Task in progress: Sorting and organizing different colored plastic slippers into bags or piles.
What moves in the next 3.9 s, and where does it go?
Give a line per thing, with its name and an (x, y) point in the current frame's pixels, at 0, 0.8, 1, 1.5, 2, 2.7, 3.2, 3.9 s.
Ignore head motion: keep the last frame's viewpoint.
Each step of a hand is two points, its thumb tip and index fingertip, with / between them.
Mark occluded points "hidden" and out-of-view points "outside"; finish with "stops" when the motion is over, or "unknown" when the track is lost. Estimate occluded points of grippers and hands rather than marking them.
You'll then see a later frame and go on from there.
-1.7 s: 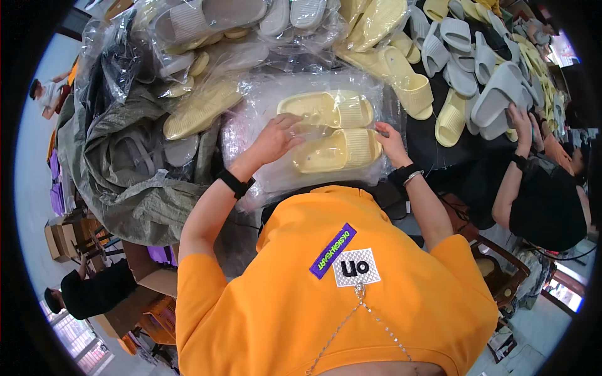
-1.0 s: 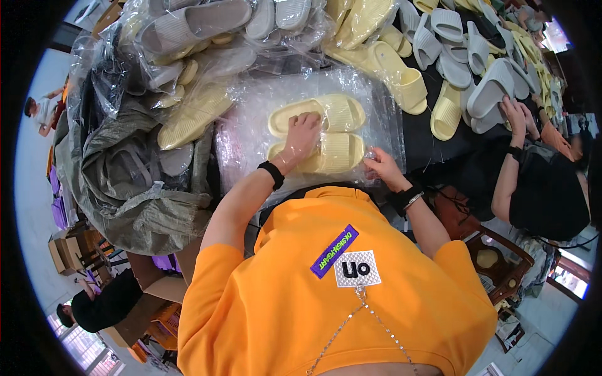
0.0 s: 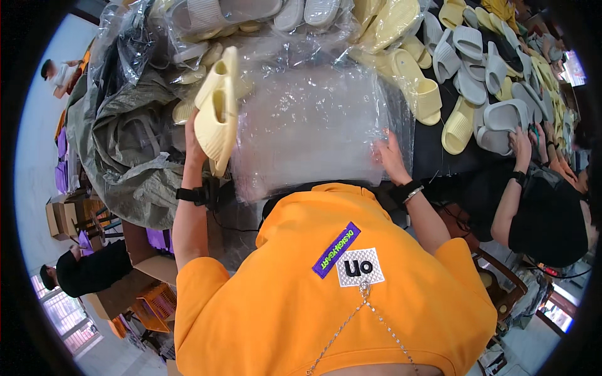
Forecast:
pair of yellow slippers: (218, 111) (337, 138) (320, 121) (284, 136) (317, 129) (516, 49) (501, 41) hidden
clear plastic bag: (318, 122) (321, 124) (330, 124) (330, 124) (330, 124) (330, 124) (330, 124) (309, 126)
left hand: (205, 114)/(211, 104) (339, 140)/(341, 130) (315, 125)/(323, 116) (277, 141)/(281, 132) (303, 138)/(310, 132) (278, 133)/(278, 121) (256, 132)/(256, 123) (253, 115)/(243, 104)
right hand: (378, 144)/(381, 130) (369, 177)/(368, 174) (368, 175)/(363, 170) (373, 179)/(369, 174) (365, 153)/(371, 118) (500, 68)/(522, 83) (356, 114)/(356, 99) (368, 108)/(369, 91)

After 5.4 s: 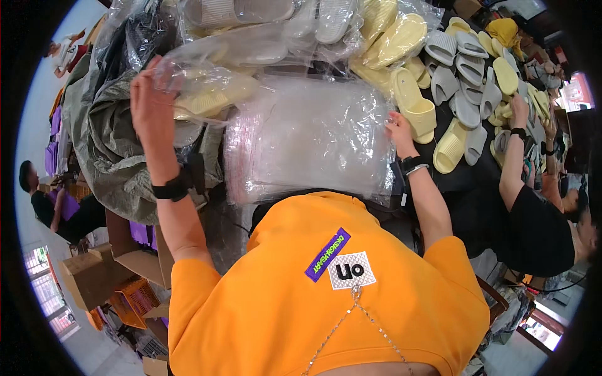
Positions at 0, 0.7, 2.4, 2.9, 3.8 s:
clear plastic bag: (263, 89) (304, 116) (327, 134) (322, 134) (309, 135)
left hand: (141, 82)/(150, 68) (209, 48)/(204, 42) (309, 153)/(300, 121) (306, 158)/(293, 128) (258, 150)/(233, 131)
right hand: (389, 124)/(390, 114) (386, 119)/(369, 124) (377, 103)/(384, 93) (390, 88)/(395, 83) (360, 148)/(373, 129)

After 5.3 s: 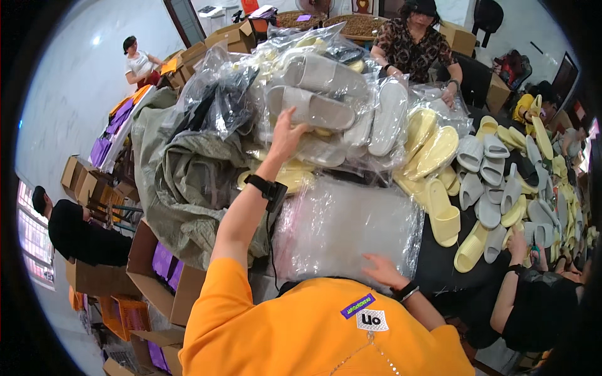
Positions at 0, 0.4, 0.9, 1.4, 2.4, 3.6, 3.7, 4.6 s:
pair of gray slippers: (317, 92) (322, 94) (327, 97) (327, 218) (350, 233) (328, 211) (321, 208) (329, 241)
clear plastic bag: (317, 94) (322, 94) (326, 98) (342, 206) (368, 232) (454, 198) (448, 198) (381, 227)
left hand: (303, 127)/(291, 108) (307, 113)/(279, 100) (291, 104)/(288, 101) (339, 157)/(342, 153) (351, 234)/(353, 222) (318, 213)/(320, 199) (311, 208)/(310, 194) (331, 239)/(333, 230)
right hand: (364, 270)/(366, 255) (375, 278)/(378, 267) (384, 253)/(386, 241) (370, 209)/(407, 176) (429, 237)/(421, 236) (487, 224)/(489, 212) (481, 225)/(483, 213) (425, 244)/(422, 243)

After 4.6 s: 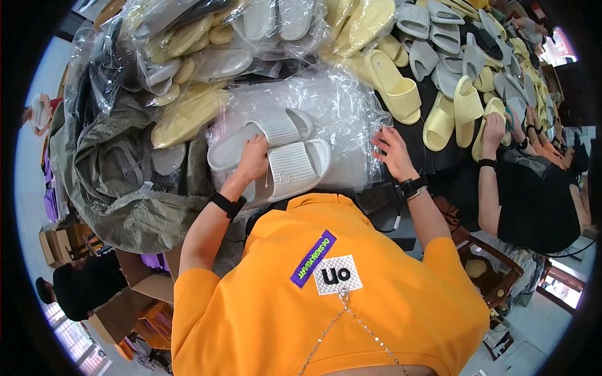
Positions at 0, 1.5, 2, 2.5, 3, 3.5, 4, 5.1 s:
pair of gray slippers: (273, 155) (269, 145) (269, 148) (286, 128) (312, 135) (296, 131) (262, 146) (472, 33)
clear plastic bag: (325, 122) (310, 130) (305, 134) (296, 137) stops
left hand: (274, 153)/(273, 142) (272, 148)/(272, 135) (267, 151)/(269, 138) (302, 130)/(307, 123) (312, 132)/(318, 124) (289, 127)/(290, 122) (255, 154)/(259, 144) (264, 148)/(263, 139)
right hand: (385, 129)/(381, 128) (343, 106)/(343, 107) (352, 87)/(355, 80) (345, 186)/(341, 162) (348, 189)/(339, 175) (329, 180)/(330, 154) (327, 168)/(334, 132) (457, 79)/(479, 78)

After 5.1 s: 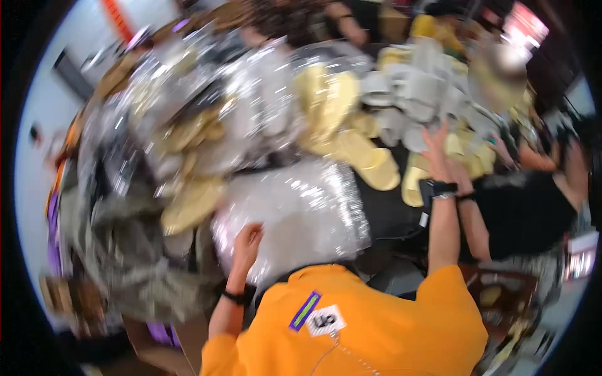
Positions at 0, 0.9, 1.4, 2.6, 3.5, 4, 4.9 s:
pair of yellow slippers: (194, 204) (195, 201) (177, 210) (282, 204) (291, 201) (264, 227) (301, 216)
clear plastic bag: (198, 199) (196, 197) (182, 209) (284, 217) (293, 214) (295, 225) (278, 229)
left hand: (261, 233)/(259, 225) (192, 225)/(179, 213) (163, 231)/(158, 213) (252, 237)/(253, 226) (288, 213)/(290, 196) (262, 233)/(262, 221) (291, 215)/(285, 209)
right hand: (421, 133)/(441, 122) (330, 224)/(326, 213) (307, 228)/(302, 203) (351, 204)/(352, 195) (356, 210)/(355, 202) (365, 221)/(363, 214) (345, 244)/(341, 237)

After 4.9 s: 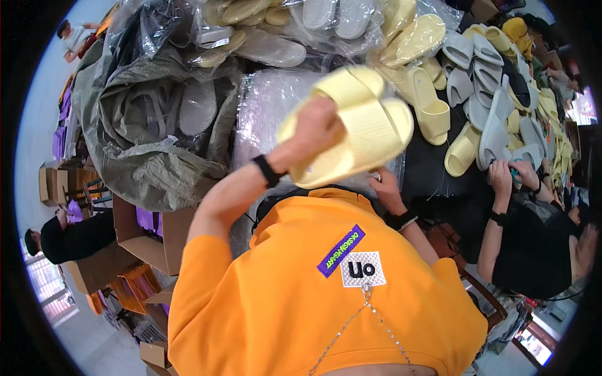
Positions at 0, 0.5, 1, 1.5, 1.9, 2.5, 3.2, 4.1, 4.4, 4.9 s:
pair of yellow slippers: (346, 127) (253, 116) (347, 122) (270, 113) (278, 126) (365, 116) (494, 96) stops
clear plastic bag: (315, 132) (328, 130) (324, 130) (324, 130) (324, 130) (324, 130) (324, 130) (324, 130) hidden hidden
bagged pair of gray slippers: (336, 16) (336, 16) (336, 16) (336, 16) (336, 16) (336, 16) (336, 16) (351, 33) (307, 138) (307, 131)
left hand: (337, 121)/(333, 112) (246, 112)/(243, 107) (345, 120)/(348, 112) (263, 114)/(263, 106) (275, 132)/(276, 123) (317, 138)/(324, 122) (299, 157)/(300, 147) (307, 123)/(276, 78) (248, 127)/(269, 112) (252, 140)/(241, 128)
right hand: (372, 177)/(371, 168) (372, 180)/(373, 173) (350, 181)/(351, 162) (347, 185)/(349, 161) (350, 184)/(353, 160) (400, 141)/(407, 122) (380, 89)/(387, 76) outside (299, 89)/(285, 76) (360, 130)/(362, 116)

